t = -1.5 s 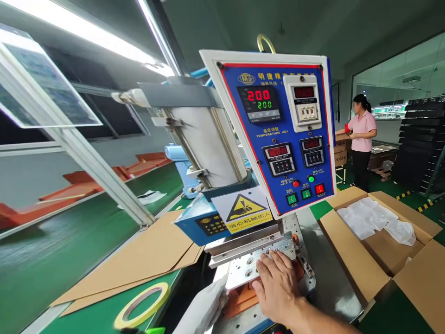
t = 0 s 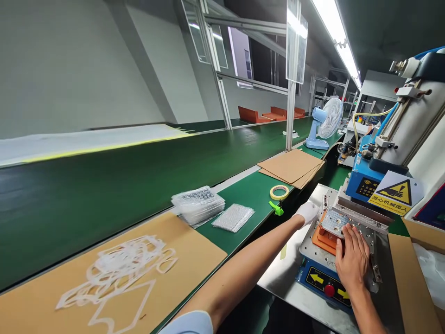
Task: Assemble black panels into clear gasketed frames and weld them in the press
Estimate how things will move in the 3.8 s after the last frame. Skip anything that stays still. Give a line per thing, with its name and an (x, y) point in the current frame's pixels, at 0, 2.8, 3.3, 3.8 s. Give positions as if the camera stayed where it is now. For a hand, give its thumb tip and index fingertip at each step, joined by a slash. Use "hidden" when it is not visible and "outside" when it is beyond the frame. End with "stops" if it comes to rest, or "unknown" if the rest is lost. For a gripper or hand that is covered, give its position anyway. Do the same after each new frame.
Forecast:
perforated metal plate: (344, 227) hidden (295, 259) (295, 259)

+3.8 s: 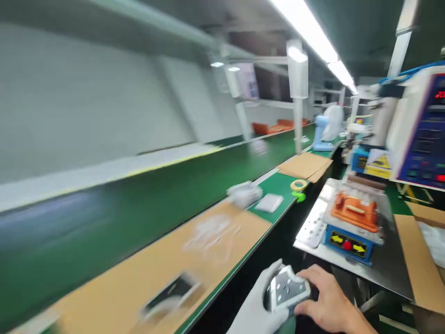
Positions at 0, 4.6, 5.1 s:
black panel in clear frame: (170, 296) (170, 296) (181, 287)
left hand: (291, 300)/(284, 265) (154, 256)/(162, 242) (164, 310)/(194, 275)

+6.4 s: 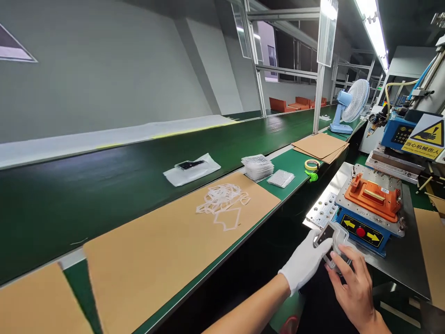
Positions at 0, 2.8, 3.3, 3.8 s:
perforated metal plate: (324, 209) (373, 192) (374, 195) (380, 197)
left hand: (333, 239)/(329, 237) (362, 194)/(362, 189) (370, 198)/(371, 191) (389, 200)/(389, 189)
right hand: (336, 265)/(330, 254) (385, 210)/(393, 202) stops

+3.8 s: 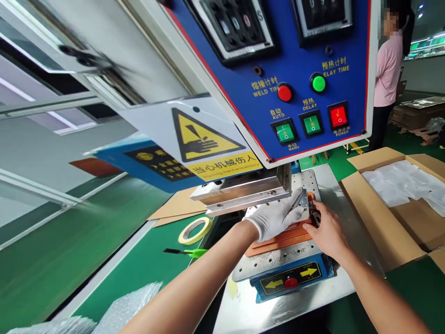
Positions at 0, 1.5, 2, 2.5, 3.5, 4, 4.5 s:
perforated metal plate: (295, 208) (283, 208) (283, 206) (277, 208) (273, 211) (279, 203) (280, 202)
right hand: (307, 223)/(311, 202) (259, 231)/(259, 226) (249, 234)/(257, 224) (248, 232)/(251, 221) (242, 231)/(254, 215) stops

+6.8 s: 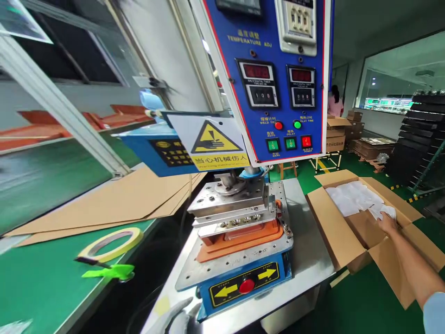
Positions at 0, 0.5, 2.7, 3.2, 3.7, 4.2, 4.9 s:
white protective bag: (383, 212) (391, 205) hidden hidden hidden hidden hidden
right hand: (378, 211)/(381, 210) (385, 206)/(387, 210) unknown

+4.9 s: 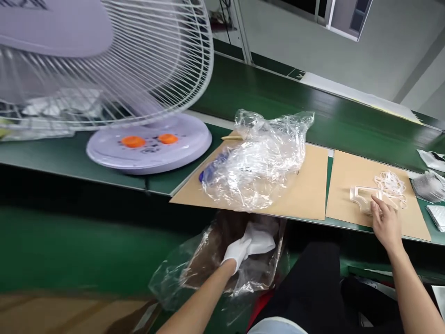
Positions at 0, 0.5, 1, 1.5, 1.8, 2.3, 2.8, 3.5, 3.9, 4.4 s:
white gasket: (391, 200) (384, 207) (386, 220) (444, 269) outside (429, 242) (431, 260) (378, 216) (369, 199) (368, 198)
right hand: (370, 203)/(368, 196) (389, 219)/(387, 217) (387, 236)/(384, 235) outside outside outside/(444, 226) (435, 243)/(425, 230) (393, 219)/(386, 216) (381, 195)/(377, 195) (379, 194)/(375, 192)

